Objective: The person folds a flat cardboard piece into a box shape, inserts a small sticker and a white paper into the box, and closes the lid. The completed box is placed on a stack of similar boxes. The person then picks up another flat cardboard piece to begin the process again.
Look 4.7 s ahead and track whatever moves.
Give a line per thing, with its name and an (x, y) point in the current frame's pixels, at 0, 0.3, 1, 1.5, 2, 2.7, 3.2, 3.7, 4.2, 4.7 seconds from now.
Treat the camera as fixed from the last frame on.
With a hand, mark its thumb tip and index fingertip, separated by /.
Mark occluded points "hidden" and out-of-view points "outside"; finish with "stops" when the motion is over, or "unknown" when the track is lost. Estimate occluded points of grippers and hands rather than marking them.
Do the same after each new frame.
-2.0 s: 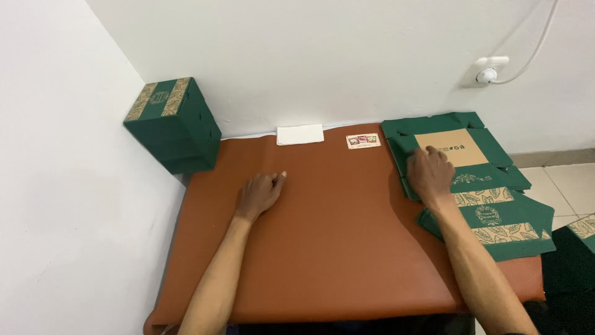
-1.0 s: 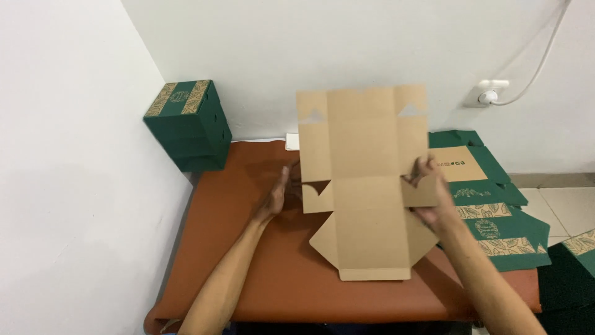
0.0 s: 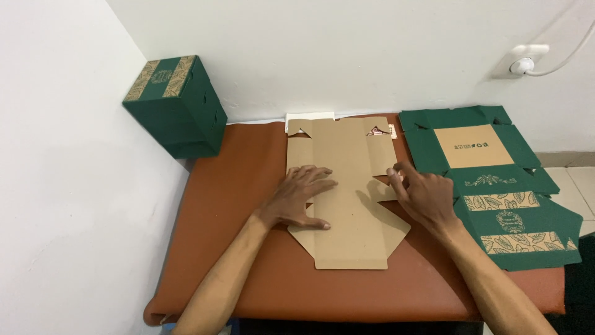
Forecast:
left hand: (330, 230)/(335, 186) (333, 230)/(340, 188) (342, 239)/(362, 225) (341, 239)/(361, 225) (331, 219)/(344, 208) (327, 223)/(327, 209) (316, 208)/(312, 204) (320, 242)/(317, 236) (337, 238)/(334, 224) (340, 264)/(322, 246)
right hand: (390, 172)/(398, 173) (384, 181)/(371, 183) (379, 214)/(374, 208) (390, 240)/(389, 239) (366, 226)/(366, 216) (344, 237)/(340, 229) (342, 240)/(338, 228) (342, 240)/(338, 228) (350, 227)/(356, 221) (370, 236)/(397, 231)

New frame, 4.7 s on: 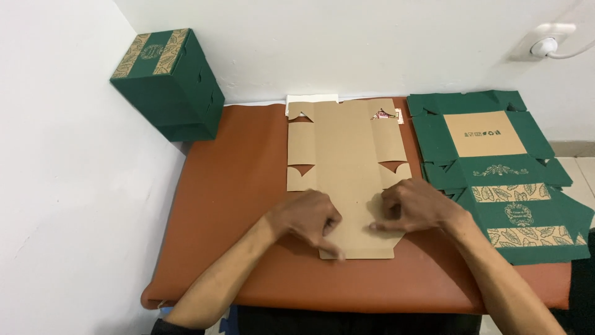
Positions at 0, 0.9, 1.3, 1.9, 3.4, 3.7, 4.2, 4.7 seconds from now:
left hand: (339, 256)/(321, 236) (332, 252)/(330, 234) (325, 253)/(330, 232) (341, 257)/(331, 232) (318, 164)/(308, 159) (309, 151)/(300, 153) (321, 184)/(322, 167) (313, 176)/(308, 175)
right hand: (371, 227)/(399, 222) (363, 254)/(381, 235) (369, 255)/(374, 239) (343, 255)/(377, 232) (374, 177)/(368, 175) (372, 180)/(366, 179) (355, 193)/(338, 188) (356, 194)/(337, 188)

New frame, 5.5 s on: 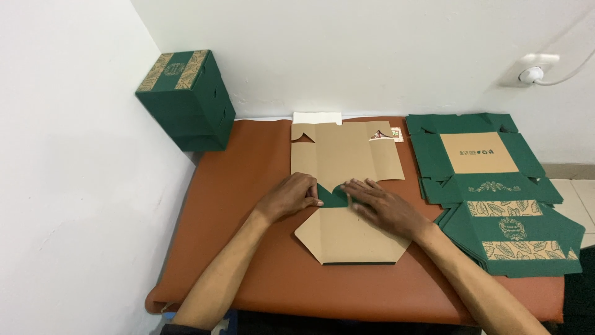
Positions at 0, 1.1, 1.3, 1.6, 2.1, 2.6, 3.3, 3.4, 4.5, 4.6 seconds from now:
left hand: (315, 204)/(312, 202) (317, 198)/(308, 199) (334, 210)/(317, 207) (350, 255)/(329, 238) (341, 220)/(342, 220) (295, 170)/(304, 152) (322, 184)/(315, 166) (326, 189)/(318, 167) (344, 198)/(347, 174) (344, 200)/(346, 174)
right hand: (352, 207)/(340, 191) (382, 188)/(393, 197) (367, 208)/(358, 184) (347, 235)/(337, 195) (423, 195)/(371, 197) (395, 185)/(396, 188) (373, 182)/(376, 178) (364, 190)/(375, 180) (349, 209)/(351, 176) (354, 198)/(351, 176)

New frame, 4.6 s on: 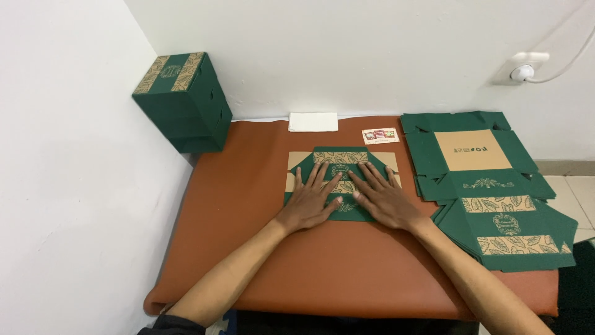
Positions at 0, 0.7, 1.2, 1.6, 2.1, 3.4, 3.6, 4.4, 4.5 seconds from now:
green and kraft cardboard box blank: (341, 185) (343, 184) (347, 185) (346, 193) (346, 197) (350, 218) (349, 219) (330, 218) (327, 220)
left hand: (341, 198)/(343, 173) (329, 194)/(319, 154) (319, 186)/(318, 174) (321, 204)/(325, 203) (336, 209)/(338, 202) (335, 228)/(348, 221) (333, 221)/(341, 215) (325, 203)/(334, 185) (319, 212)/(339, 194)
right hand: (351, 196)/(348, 174) (361, 188)/(367, 159) (401, 177)/(386, 174) (375, 200)/(372, 200) (354, 203)/(352, 196) (361, 192)/(355, 180) (356, 197)/(353, 189) (359, 199)/(356, 177) (356, 200)/(352, 177)

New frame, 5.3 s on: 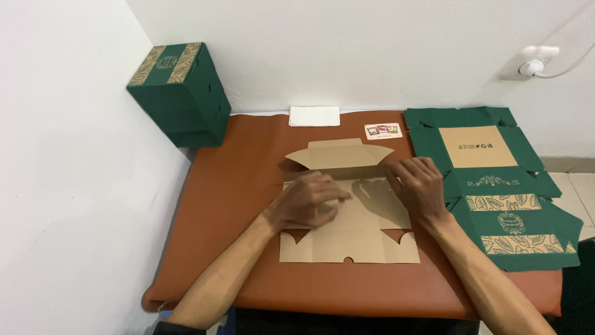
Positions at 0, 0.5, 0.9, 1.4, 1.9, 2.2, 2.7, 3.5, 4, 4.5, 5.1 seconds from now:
green and kraft cardboard box blank: (346, 200) (345, 198) (342, 188) (341, 186) (342, 188) (340, 196) stops
left hand: (339, 208)/(345, 203) (344, 268)/(345, 230) (336, 206)/(335, 197) (335, 226)/(335, 197) (337, 223)/(332, 205) (312, 254)/(329, 235) (308, 209)/(298, 218) (311, 232)/(315, 212) (309, 252)/(314, 230) (330, 233)/(320, 241) (328, 223)/(334, 188)
right hand: (385, 170)/(388, 167) (371, 190)/(376, 186) (382, 213)/(376, 203) (357, 231)/(361, 207) (384, 223)/(378, 202) (390, 235)/(377, 216) (367, 254)/(365, 240) (350, 252)/(343, 249) (350, 254)/(343, 248) (368, 228)/(367, 244) (383, 176)/(382, 168)

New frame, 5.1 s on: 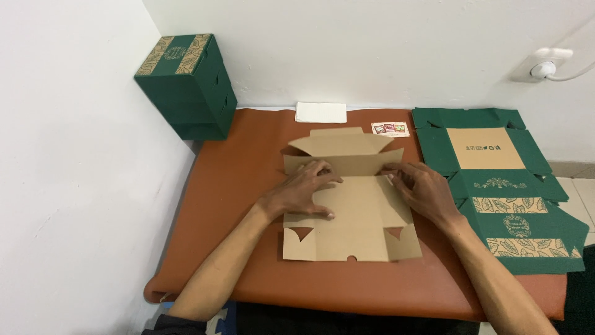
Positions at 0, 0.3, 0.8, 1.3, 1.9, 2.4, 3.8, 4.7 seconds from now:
left hand: (333, 220)/(339, 185) (331, 223)/(338, 189) (329, 226)/(339, 192) (335, 217)/(354, 193) (333, 217)/(348, 199) (308, 177)/(302, 185) (310, 213)/(312, 207) (325, 199)/(316, 182)
right hand: (390, 175)/(388, 167) (389, 174)/(387, 170) (389, 169)/(388, 171) (371, 195)/(367, 193) (374, 211)/(372, 195) (363, 209)/(364, 200) (356, 205)/(344, 202) (387, 169)/(394, 139)

